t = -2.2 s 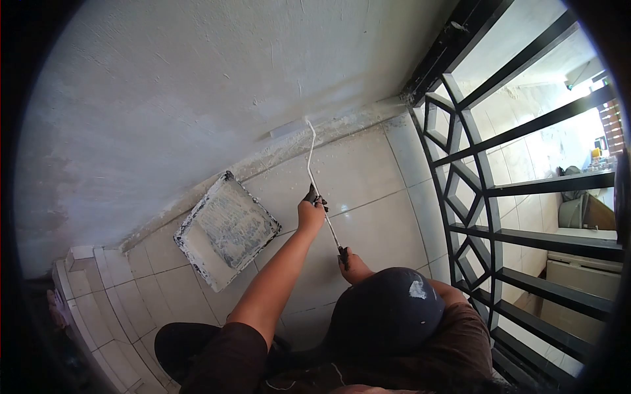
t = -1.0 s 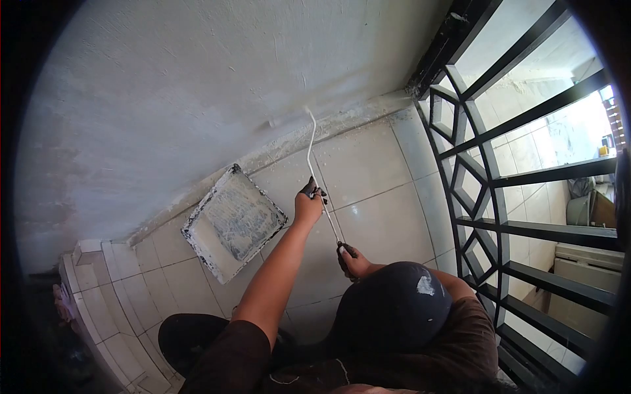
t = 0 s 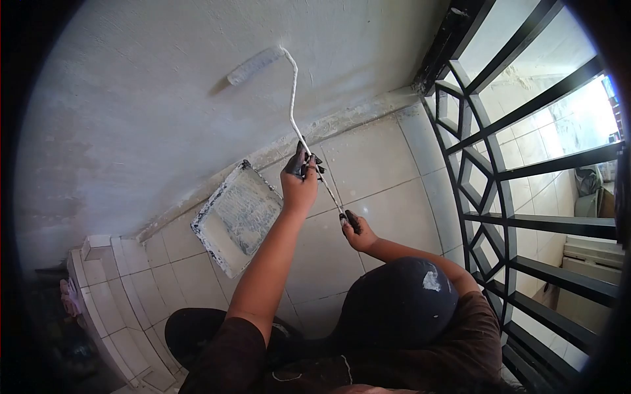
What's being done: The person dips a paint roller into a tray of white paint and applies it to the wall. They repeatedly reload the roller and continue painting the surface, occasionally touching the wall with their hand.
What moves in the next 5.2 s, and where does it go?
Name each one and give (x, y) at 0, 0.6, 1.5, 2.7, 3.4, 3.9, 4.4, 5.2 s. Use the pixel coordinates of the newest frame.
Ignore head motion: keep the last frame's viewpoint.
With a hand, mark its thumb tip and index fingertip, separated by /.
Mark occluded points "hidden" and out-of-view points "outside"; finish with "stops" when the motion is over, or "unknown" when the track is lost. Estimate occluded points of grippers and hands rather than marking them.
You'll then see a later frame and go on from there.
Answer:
long-handled paint roller: (293, 121) (320, 152) (329, 156) (331, 155) (279, 90) (316, 147) (322, 158) (321, 154)
left hand: (313, 159)/(308, 147) (332, 185)/(328, 174) (338, 185)/(333, 177) (340, 184)/(335, 176) (301, 133)/(293, 117) (327, 178)/(321, 169) (332, 186)/(327, 179) (332, 184)/(328, 177)
right hand: (342, 222)/(341, 224) (353, 242)/(352, 241) (358, 242)/(355, 248) (359, 241)/(359, 244) (341, 205)/(342, 206) (351, 237)/(350, 237) (353, 245)/(353, 250) (352, 244)/(351, 248)

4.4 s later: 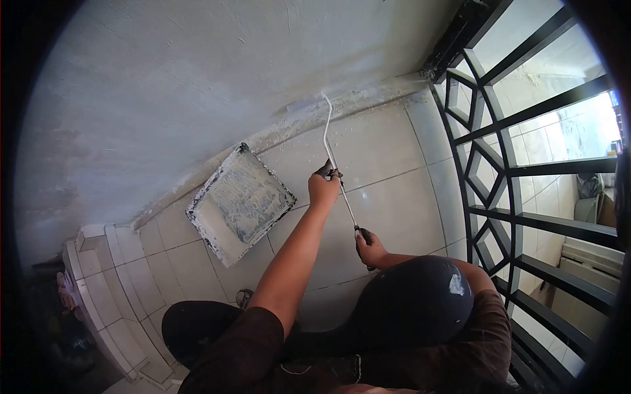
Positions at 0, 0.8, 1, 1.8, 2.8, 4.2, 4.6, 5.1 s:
long-handled paint roller: (325, 142) (325, 138) (327, 145) (300, 93) (273, 113) (311, 79) outside (333, 124)
left hand: (335, 172)/(330, 165) (336, 170)/(332, 162) (338, 174)/(331, 169) (319, 140)/(312, 125) (303, 163)/(298, 158) (333, 141)/(323, 136) (339, 58)/(329, 51) (349, 163)/(342, 153)
right hand: (356, 234)/(356, 240) (354, 234)/(354, 238) (358, 232)/(358, 241) (343, 213)/(342, 215) (339, 228)/(342, 229) (353, 210)/(352, 212) (346, 164)/(343, 169) (368, 225)/(367, 229)

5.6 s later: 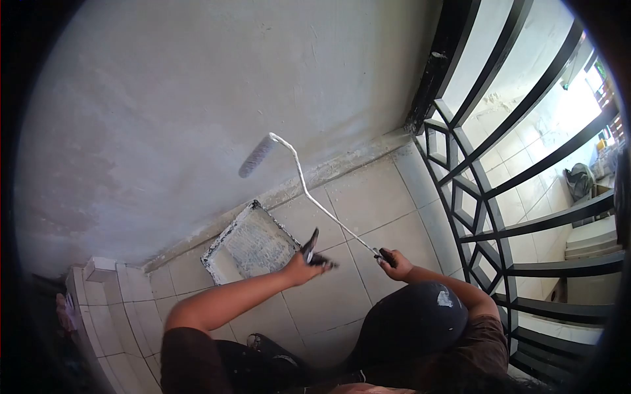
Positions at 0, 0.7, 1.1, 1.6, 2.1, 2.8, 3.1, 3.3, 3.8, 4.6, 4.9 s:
long-handled paint roller: (308, 194) (235, 250) (237, 277) (237, 263) (251, 263) (246, 274) (253, 262) (252, 253) (258, 269) (263, 257) (277, 252)
paint-stained tray: (252, 248) (252, 248) (252, 248) (252, 248) (252, 248) (247, 257) (246, 257) (246, 259) (255, 264) stops
left hand: (327, 267)/(315, 231) (282, 337)/(301, 323) (280, 337)/(296, 329) (271, 292)/(266, 265) (284, 337)/(301, 334) (235, 302)/(234, 298) (235, 305)/(234, 298) (233, 305)/(232, 298) (232, 307)/(231, 298) (233, 305)/(233, 300) (239, 307)/(239, 303)
right hand: (379, 262)/(380, 259) (328, 246)/(334, 235) (314, 271)/(321, 263) (307, 251)/(314, 241) (315, 256)/(327, 242) (315, 256)/(312, 247) (319, 249)/(318, 242) (320, 240)/(319, 234) (317, 244)/(317, 237) (333, 234)/(332, 228) (351, 240)/(352, 233)

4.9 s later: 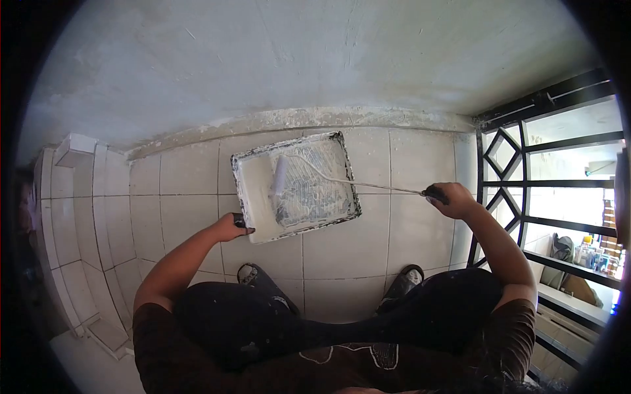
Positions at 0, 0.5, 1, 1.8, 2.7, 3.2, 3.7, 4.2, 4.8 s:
long-handled paint roller: (337, 180) (387, 174) (374, 192) (392, 156) (391, 155) (382, 159) (380, 145) (373, 160) (383, 156)
paint-stained tray: (297, 185) (316, 188) (324, 180) (341, 166) stops
left hand: (252, 232)/(251, 226) (279, 242)/(277, 242) (281, 228)/(280, 228) (294, 198)/(288, 199) (297, 193)/(290, 196) (296, 194)/(291, 194) (296, 194)/(290, 195) (301, 209)/(290, 213) (376, 219)/(365, 210)
right hand: (433, 200)/(431, 193) (447, 239)/(445, 235) (440, 244)/(440, 240) (427, 240)/(427, 231) (399, 236)/(397, 227) (385, 238)/(389, 240) (381, 230)/(384, 229) (373, 234)/(378, 237) (387, 233)/(387, 232)

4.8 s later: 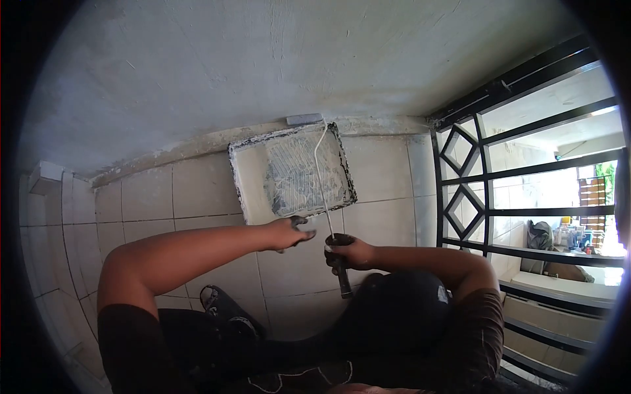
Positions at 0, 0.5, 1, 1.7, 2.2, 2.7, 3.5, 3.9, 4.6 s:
long-handled paint roller: (318, 169) (315, 171) (316, 170) (318, 168) (320, 169) (318, 167) (325, 149) (323, 167) (328, 140)
left hand: (314, 234)/(307, 225) (323, 222)/(321, 222) (319, 224)/(319, 223) (321, 232)/(322, 229) (324, 232)/(323, 229) (327, 234)/(327, 232) (337, 231)/(337, 227) (330, 231)/(328, 229) (333, 220)/(332, 216)
right hand: (328, 247)/(329, 246) (308, 246)/(312, 248) (308, 249)/(316, 256) (308, 264)/(317, 262) (313, 266)/(324, 263) (315, 269)/(322, 263) (323, 257)/(330, 251) (317, 263)/(324, 255) (320, 242)/(324, 239)

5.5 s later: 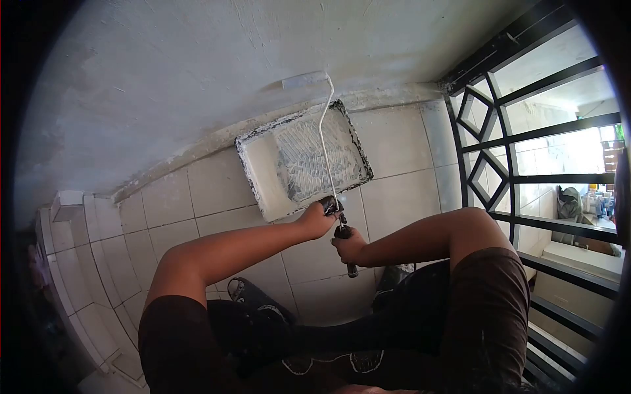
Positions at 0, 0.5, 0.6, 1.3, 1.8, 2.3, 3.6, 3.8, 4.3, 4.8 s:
long-handled paint roller: (324, 147) (321, 151) (324, 146) (327, 146) (321, 152) (331, 75) (310, 130) (296, 119) (309, 146) (311, 150)
left hand: (338, 213)/(336, 209) (334, 215)/(333, 212) (335, 215)/(335, 212) (340, 213)/(339, 210) (335, 215)/(332, 212) (329, 161)/(328, 154) (321, 217)/(319, 210) (306, 201)/(303, 195) (325, 215)/(319, 211) (329, 227)/(331, 216)
right hand: (331, 241)/(340, 231) (326, 246)/(335, 239) (326, 244)/(334, 239) (331, 242)/(339, 235) (326, 245)/(334, 240) (316, 184)/(321, 180) (311, 230)/(314, 234) (299, 221)/(301, 222) (319, 241)/(326, 236) (325, 246)/(333, 246)

